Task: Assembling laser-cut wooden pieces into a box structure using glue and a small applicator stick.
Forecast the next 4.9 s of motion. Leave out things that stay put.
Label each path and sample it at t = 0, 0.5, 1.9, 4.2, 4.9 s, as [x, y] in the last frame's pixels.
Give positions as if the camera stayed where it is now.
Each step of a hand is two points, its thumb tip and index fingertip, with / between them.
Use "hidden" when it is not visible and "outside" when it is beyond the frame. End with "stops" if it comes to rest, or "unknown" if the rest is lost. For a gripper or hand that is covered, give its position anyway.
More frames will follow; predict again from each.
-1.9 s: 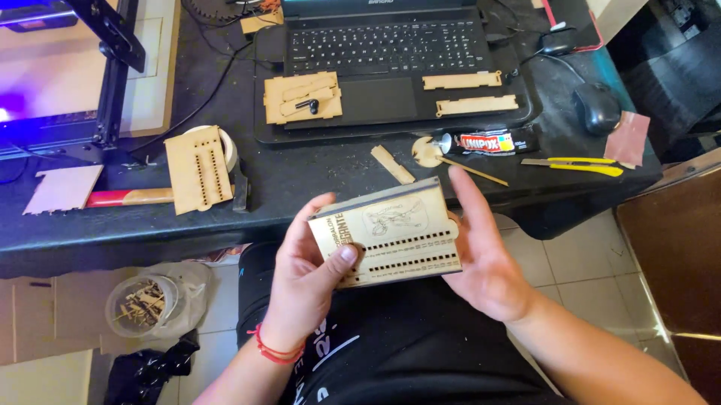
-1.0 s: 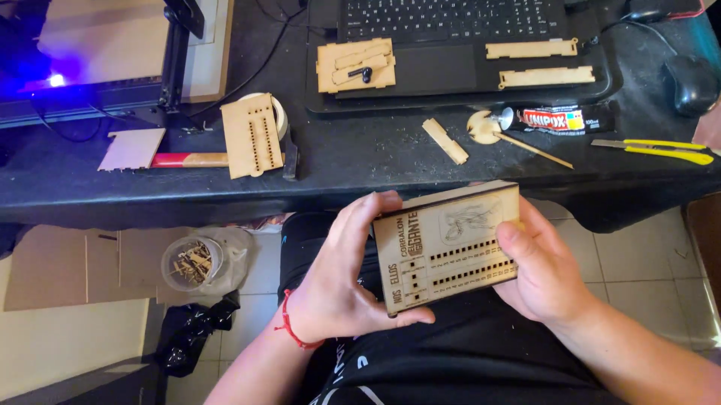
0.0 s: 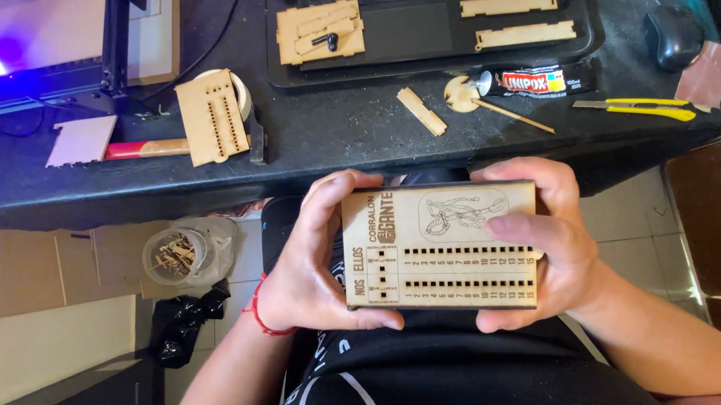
engraved wooden box: [439, 246] [435, 220] [448, 179] hidden hidden
left hand: [392, 329]/[350, 179] [413, 287]/[329, 170] [430, 186]/[441, 179] [357, 128]/[360, 116] [306, 51]/[311, 37]
right hand: [484, 324]/[495, 227] [447, 303]/[488, 208] [532, 241]/[505, 150] [507, 153]/[512, 171] [480, 217]/[482, 224]

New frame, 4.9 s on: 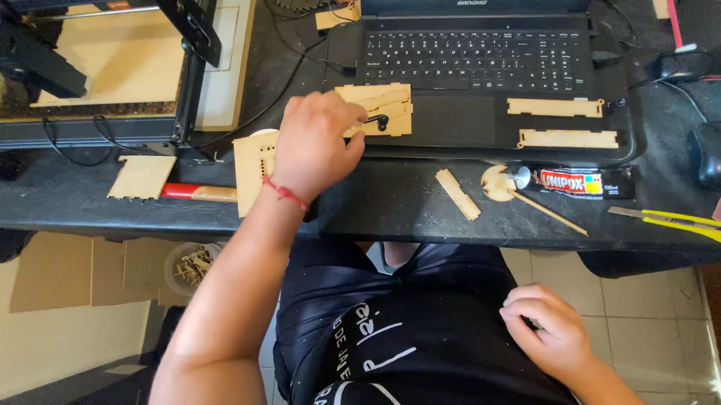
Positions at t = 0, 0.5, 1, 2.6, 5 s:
black wireless earbud: [379, 120] [377, 122] [378, 121] [297, 82] hidden
left hand: [357, 133]/[364, 121] [359, 123]/[355, 123] [353, 119]/[352, 127] [280, 92]/[275, 93] [315, 290]/[299, 262]
right hand: [505, 309]/[506, 317] [522, 304]/[523, 311] [524, 299]/[526, 303] [515, 298]/[509, 302] unknown

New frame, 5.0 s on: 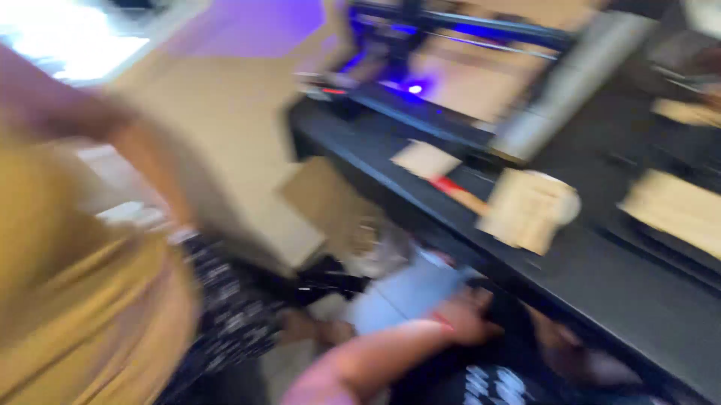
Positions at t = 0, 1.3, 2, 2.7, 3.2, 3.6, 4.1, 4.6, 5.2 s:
short notched wooden strip: [699, 208] [699, 208] [695, 181] [596, 156] [606, 162] [607, 167] [609, 173] [610, 179] [615, 181]
short notched wooden strip: [682, 218] [682, 218] [691, 190] [597, 174] [582, 180] [596, 182] [591, 183] [606, 183] [612, 191]
left hand: [498, 329]/[490, 295] [689, 215]/[700, 204] [697, 185]/[701, 185] [598, 159]/[597, 159] [599, 167]/[606, 169] [602, 182]/[592, 185] [601, 188]/[602, 176] [624, 187]/[631, 154] [612, 192]/[630, 161]

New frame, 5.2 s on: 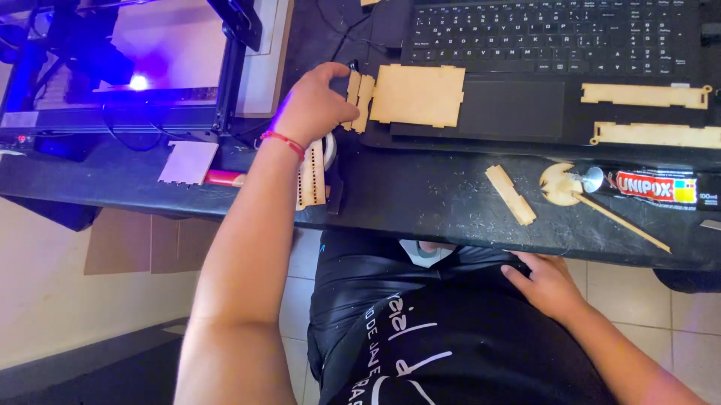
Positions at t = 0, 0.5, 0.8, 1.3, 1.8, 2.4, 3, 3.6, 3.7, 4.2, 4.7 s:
short notched wooden strip: [351, 99] [345, 98] [338, 96] [336, 99] [333, 99] [346, 100] [364, 101] stops
left hand: [345, 117]/[349, 74] [335, 104]/[344, 80] [321, 109]/[332, 70] [322, 117]/[327, 73] [319, 116]/[325, 58] [328, 114]/[342, 67] [347, 112]/[354, 73] [485, 205]/[500, 202] [499, 198]/[513, 196] [517, 192]/[511, 191] [497, 204]/[495, 196]

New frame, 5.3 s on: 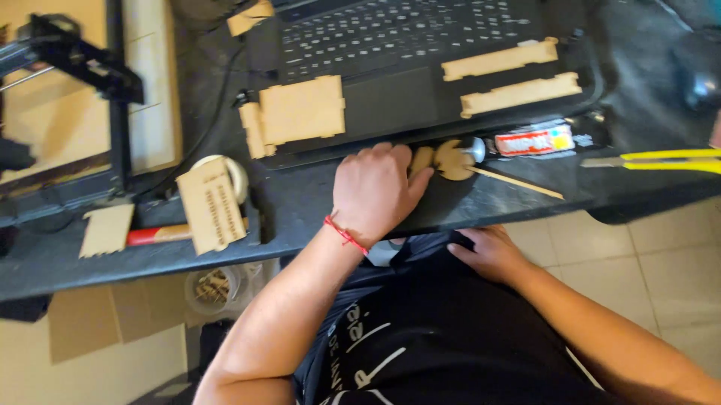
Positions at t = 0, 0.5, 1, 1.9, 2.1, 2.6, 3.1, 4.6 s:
rectangular tabbed wooden panel: [302, 110] [307, 110] [306, 128] [361, 231] [365, 268] [373, 272] [337, 203] [340, 201]
left hand: [420, 176]/[401, 169] [303, 159]/[308, 90] [293, 136]/[299, 125] [302, 261]/[288, 214] [287, 278]/[286, 278] [288, 275]/[275, 265] [308, 202]/[287, 173] [452, 218]/[442, 178]
right hand: [448, 240]/[451, 228] [451, 245]/[456, 227] [451, 247]/[448, 225] [417, 248]/[420, 252] [426, 238]/[416, 245] [411, 251]/[417, 239] [448, 265]/[437, 258] [518, 180]/[518, 145]

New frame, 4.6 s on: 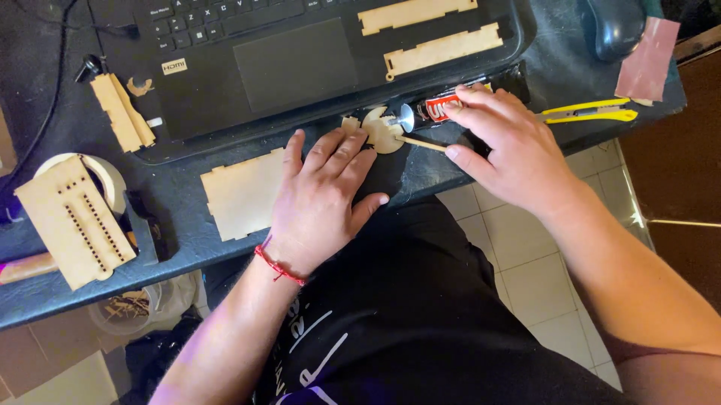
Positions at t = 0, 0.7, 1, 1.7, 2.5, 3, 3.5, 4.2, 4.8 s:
short notched wooden strip: [349, 127] [349, 127] [349, 127] [349, 127] [349, 127] [353, 142] [339, 141] [343, 240] [357, 287]
thin wooden applicator stick: [440, 149] [439, 157] [435, 171] [415, 152] [412, 145] [451, 151] [486, 115] [382, 333] [383, 322]
left hand: [386, 198]/[370, 154] [383, 194]/[370, 153] [384, 195]/[372, 153] [384, 191]/[373, 154] [378, 186]/[370, 157] [354, 170]/[317, 173] [302, 179]/[307, 174] [297, 294]/[300, 267] [311, 352]/[297, 293]
right hand: [449, 148]/[446, 109] [442, 155]/[440, 154] [443, 168]/[445, 173] [425, 158]/[431, 166] [425, 160]/[425, 162] [457, 152]/[452, 157] [494, 121]/[493, 121] [399, 336]/[412, 338] [402, 313]/[404, 317]

